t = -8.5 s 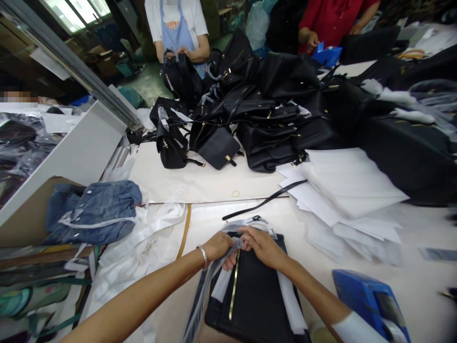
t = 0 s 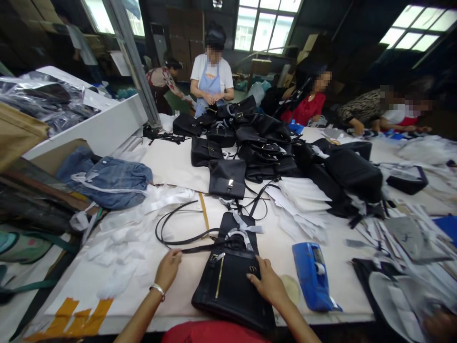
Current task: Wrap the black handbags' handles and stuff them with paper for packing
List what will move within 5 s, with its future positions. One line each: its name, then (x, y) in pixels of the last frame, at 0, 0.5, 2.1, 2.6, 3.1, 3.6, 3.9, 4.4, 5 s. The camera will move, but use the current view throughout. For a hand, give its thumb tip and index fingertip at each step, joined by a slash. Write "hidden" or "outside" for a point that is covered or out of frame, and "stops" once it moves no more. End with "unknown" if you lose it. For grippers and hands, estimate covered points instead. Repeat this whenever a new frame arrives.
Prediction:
black handbag with long straps: (234, 276) (239, 279) (247, 271) (245, 273) (243, 275) (241, 277) (233, 285) stops
small white wrapping paper: hidden hidden hidden hidden (295, 222) (257, 246) (226, 242) (213, 251) (215, 253)
left hand: (183, 255)/(183, 252) (224, 284)/(217, 274) (232, 263)/(228, 260) unknown
right hand: (253, 273)/(255, 257) (256, 268)/(252, 257) (293, 227)/(288, 225) (282, 211)/(278, 210) (288, 231)/(287, 233) (262, 224)/(260, 222) (233, 233)/(230, 227) (219, 260)/(218, 249) (221, 268)/(216, 250)

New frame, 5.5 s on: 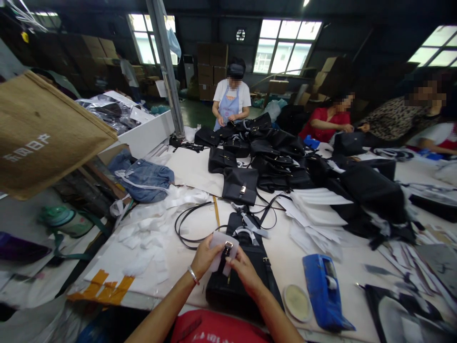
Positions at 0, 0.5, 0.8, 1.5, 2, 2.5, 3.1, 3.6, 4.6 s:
left hand: (223, 245)/(223, 240) (223, 249)/(224, 242) (225, 252)/(226, 243) (226, 251)/(229, 245) (228, 250)/(231, 245) (228, 253)/(237, 248) (236, 255)/(239, 255) (232, 251)/(241, 263) (237, 257)/(237, 250)
right hand: (229, 258)/(227, 241) (230, 256)/(227, 242) (230, 255)/(226, 244) (233, 247)/(230, 248) (236, 246)/(235, 249) (237, 244)/(239, 251) (236, 244)/(238, 250) (234, 244)/(239, 249) (235, 248)/(236, 247)

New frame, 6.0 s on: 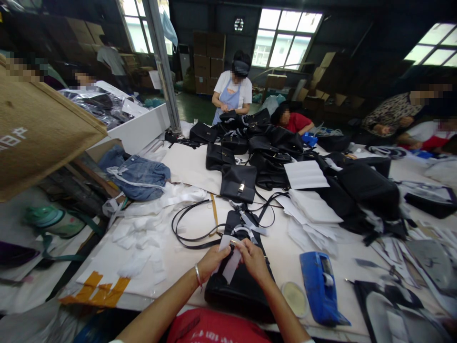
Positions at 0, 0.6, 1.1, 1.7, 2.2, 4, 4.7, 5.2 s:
black handbag with long straps: (240, 272) (240, 272) (244, 268) (246, 269) (247, 268) (254, 269) (245, 268) (243, 265)
small white wrapping paper: (228, 246) (230, 245) (234, 244) (239, 250) (241, 248) (236, 257) (236, 253) (227, 255)
left hand: (231, 247)/(238, 252) (233, 246)/(238, 255) (237, 251)/(240, 251) (238, 254)/(238, 253) (238, 262)/(243, 259) (243, 255)/(240, 255) (240, 253)/(237, 254) (232, 247)/(232, 251)

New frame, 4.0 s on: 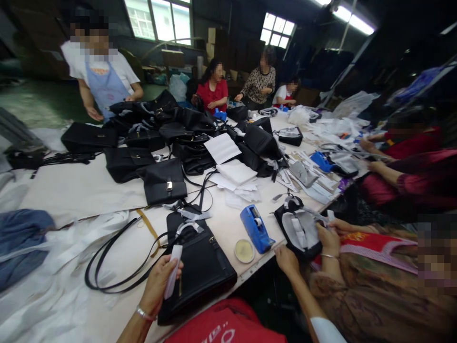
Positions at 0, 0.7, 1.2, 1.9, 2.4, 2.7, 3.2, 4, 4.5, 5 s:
black handbag with long straps: (196, 264) (186, 272) (183, 270) (186, 272) (188, 273) (188, 273) (196, 270) (198, 268) (196, 266) (203, 264)
small white wrapping paper: (174, 268) (172, 264) (163, 274) (165, 272) (164, 276) (162, 276) (166, 272) (169, 271) (168, 271) (176, 267)
left hand: (179, 261)/(180, 260) (176, 261)/(176, 262) (162, 263)/(167, 265) (163, 273)/(173, 274) (157, 282)/(172, 272) (162, 281)/(172, 278) (172, 278)/(174, 275) (176, 278)/(177, 275) (175, 277)/(176, 271) (181, 277)/(180, 273)

